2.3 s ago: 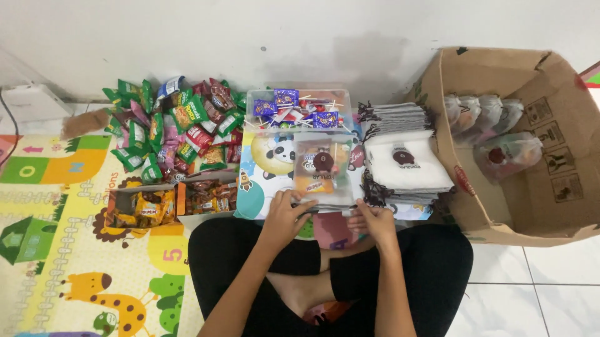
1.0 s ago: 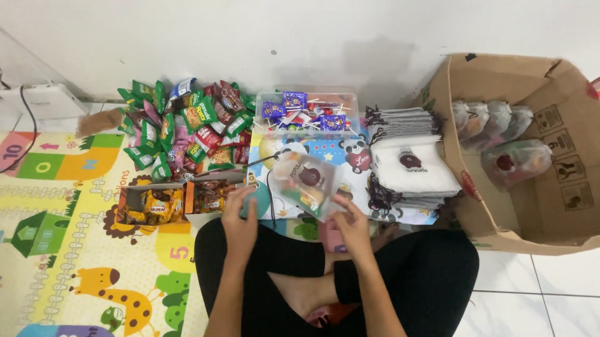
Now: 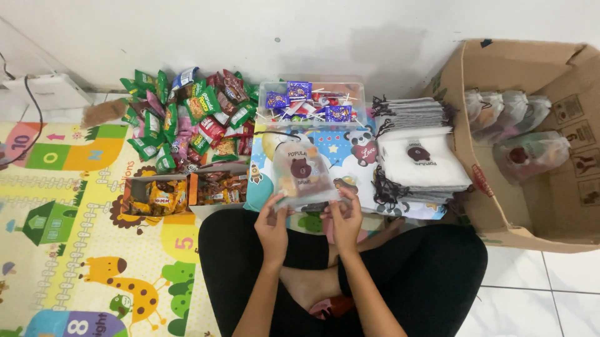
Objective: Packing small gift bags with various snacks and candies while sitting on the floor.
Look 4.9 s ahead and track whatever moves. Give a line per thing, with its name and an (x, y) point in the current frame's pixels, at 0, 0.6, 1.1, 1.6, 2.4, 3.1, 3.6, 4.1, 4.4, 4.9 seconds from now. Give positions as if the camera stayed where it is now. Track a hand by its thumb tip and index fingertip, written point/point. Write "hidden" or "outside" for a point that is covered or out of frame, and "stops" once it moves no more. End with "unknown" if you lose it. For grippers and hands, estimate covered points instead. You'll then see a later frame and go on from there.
filled frosted bear-print gift bag: (303, 172) (303, 178) (301, 184) (297, 186) (334, 221) (566, 184) (532, 146) (510, 148) stops
left hand: (285, 207)/(283, 193) (278, 211)/(279, 201) (263, 205)/(261, 191) (256, 203)/(259, 192) (280, 214)/(285, 209) (283, 185)/(289, 180) (294, 182)/(301, 177) (294, 177)/(301, 173) (295, 176)/(303, 172) (291, 186)/(297, 180)
right hand: (334, 201)/(340, 188) (338, 205)/(339, 202) (324, 219)/(321, 211) (323, 216)/(323, 213) (365, 193)/(366, 189) outside (547, 137)/(558, 139) (541, 142)/(551, 144) (539, 144)/(552, 151) (452, 182)/(445, 157)

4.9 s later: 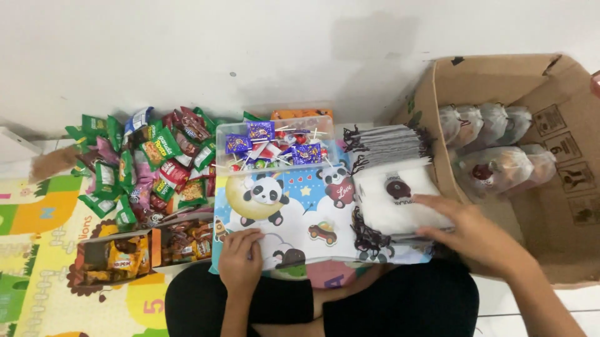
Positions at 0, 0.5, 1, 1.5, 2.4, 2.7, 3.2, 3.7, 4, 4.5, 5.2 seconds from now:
frosted bear-print drawstring bag: (400, 195) (395, 196) (302, 229) (311, 218) (314, 211) stops
green Garuda Rosta snack packet: (127, 170) (127, 170) (127, 170) (127, 170) (127, 170) (127, 170) (129, 165) (141, 186) (201, 231) (314, 249) (297, 253)
left hand: (254, 244)/(260, 237) (252, 248)/(256, 241) (248, 245)/(253, 239) (277, 255)/(269, 236) (215, 236)/(212, 224) (169, 209)/(163, 197) (145, 179)/(117, 168) (133, 196)/(133, 196) (203, 244)/(186, 235) (295, 296)/(300, 280) (271, 271)/(265, 250)
right hand: (429, 229)/(419, 199) (425, 228)/(420, 216) (302, 270)/(292, 260) (302, 248)/(300, 231) (313, 241)/(310, 222) (312, 242)/(311, 220) (313, 237)/(312, 215) (317, 241)/(317, 223) (329, 249)/(323, 239) (323, 259)/(318, 240) (294, 270)/(300, 255)

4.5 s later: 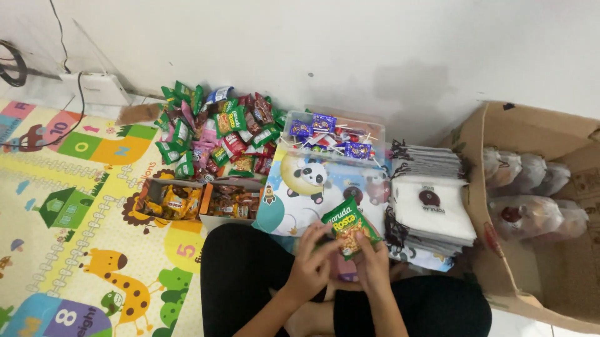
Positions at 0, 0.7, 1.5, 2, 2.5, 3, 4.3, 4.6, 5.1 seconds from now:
green Garuda Rosta snack packet: (351, 227) (332, 230) (314, 248) (299, 239) (279, 207) (278, 207) (281, 171) stops
left hand: (329, 255)/(340, 240) (313, 231)/(309, 215) (300, 224)/(305, 223) (295, 228)/(291, 221) (280, 190)/(272, 186) (288, 202)/(259, 174) (229, 156)/(233, 160) (214, 163)/(205, 164) (214, 172)/(209, 170)
right hand: (357, 237)/(354, 223) (329, 239)/(336, 231) (315, 249)/(322, 245) (319, 251)/(320, 238) (316, 249)/(309, 242) (303, 257)/(299, 248) (345, 234)/(343, 229) (348, 228)/(346, 221) (337, 222)/(337, 216)

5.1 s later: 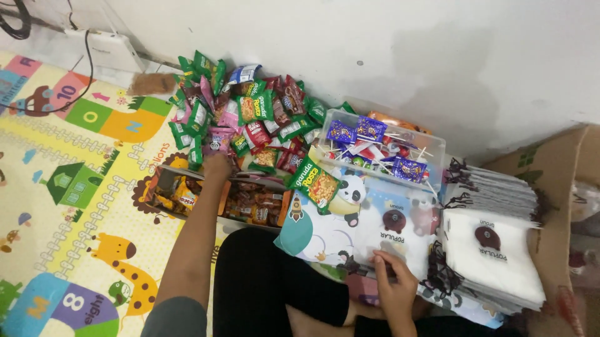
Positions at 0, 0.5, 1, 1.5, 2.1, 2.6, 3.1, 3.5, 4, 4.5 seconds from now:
brown Hello Panda packet: hidden (256, 160) (367, 267) (363, 279) (293, 247) (296, 230) (305, 239) (309, 231) (299, 235) (299, 235)
left hand: (230, 165)/(225, 162) (244, 156)/(245, 156) (336, 259)/(343, 274) (333, 274)/(343, 273) (282, 228)/(282, 234) (301, 233)/(274, 206) (314, 244)/(296, 218) (330, 249)/(305, 215) (271, 235)/(269, 221) (240, 210)/(236, 216)
right hand: (376, 261)/(376, 253) (379, 271)/(380, 262) (353, 302)/(347, 296) (384, 300)/(382, 291) (358, 295)/(353, 285) (366, 285)/(356, 279) (364, 284)/(353, 280) (363, 283)/(352, 280) (369, 284)/(358, 281) (401, 286)/(392, 280)

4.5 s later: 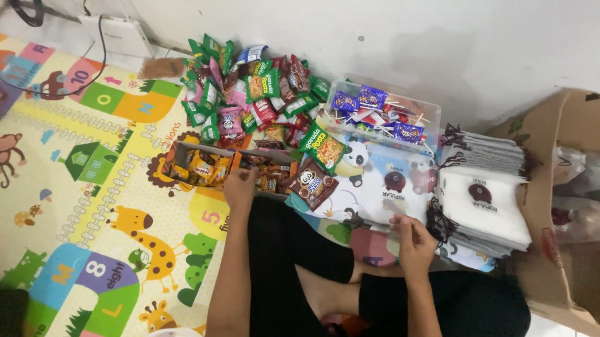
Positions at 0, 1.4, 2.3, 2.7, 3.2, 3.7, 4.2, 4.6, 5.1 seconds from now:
small brown chocolate snack packet: hidden (374, 224) (354, 156) stops
red lollipop: hidden hidden hidden hidden hidden hidden (350, 155) (346, 186) (357, 182)
left hand: (254, 171)/(251, 178) (356, 251)/(354, 247) (343, 238)/(347, 239) (307, 218)/(310, 222) (263, 174)/(269, 173) (266, 173)/(272, 170) (268, 174)/(274, 171) (268, 173)/(275, 172) (267, 177)/(280, 171)
right hand: (403, 222)/(395, 218) (385, 223)/(375, 221) (378, 183)/(380, 172) (388, 176)/(389, 167) (363, 128)/(365, 128) (333, 124)/(331, 114) (358, 158)/(362, 155) (345, 207)/(348, 205) (377, 218)/(379, 211)

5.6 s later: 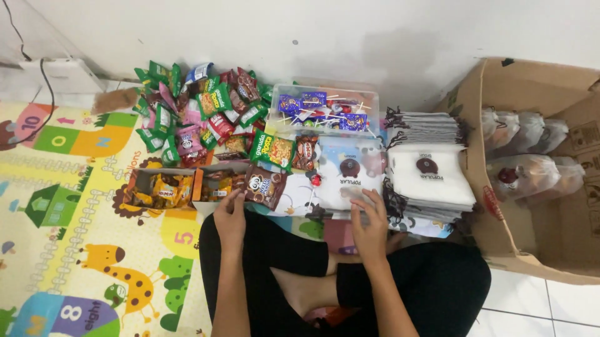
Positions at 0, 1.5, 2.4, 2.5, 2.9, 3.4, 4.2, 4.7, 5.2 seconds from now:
frosted bear-print drawstring bag: (350, 174) (362, 174) (358, 163) (360, 160) (357, 174) (355, 183) (351, 208) (359, 208) (356, 197)
green Garuda Rosta snack packet: (273, 150) (367, 251) (367, 197) (369, 194) (367, 184) (357, 181) (338, 207) (358, 191) (356, 176)
left hand: (243, 193)/(240, 187) (371, 216)/(366, 214) (364, 197)/(365, 194) (365, 197)/(367, 193) (378, 217)/(378, 214) (382, 237)/(394, 219) (325, 188)/(329, 188) (333, 198)/(333, 192) (331, 200)/(323, 192)
right hand: (354, 205)/(350, 202) (378, 250)/(375, 233) (377, 205)/(379, 203) (377, 203)/(376, 204) (379, 207)/(377, 202) (376, 212)/(372, 201) (396, 233)/(395, 220) (403, 239)/(404, 223) (409, 248)/(412, 230)

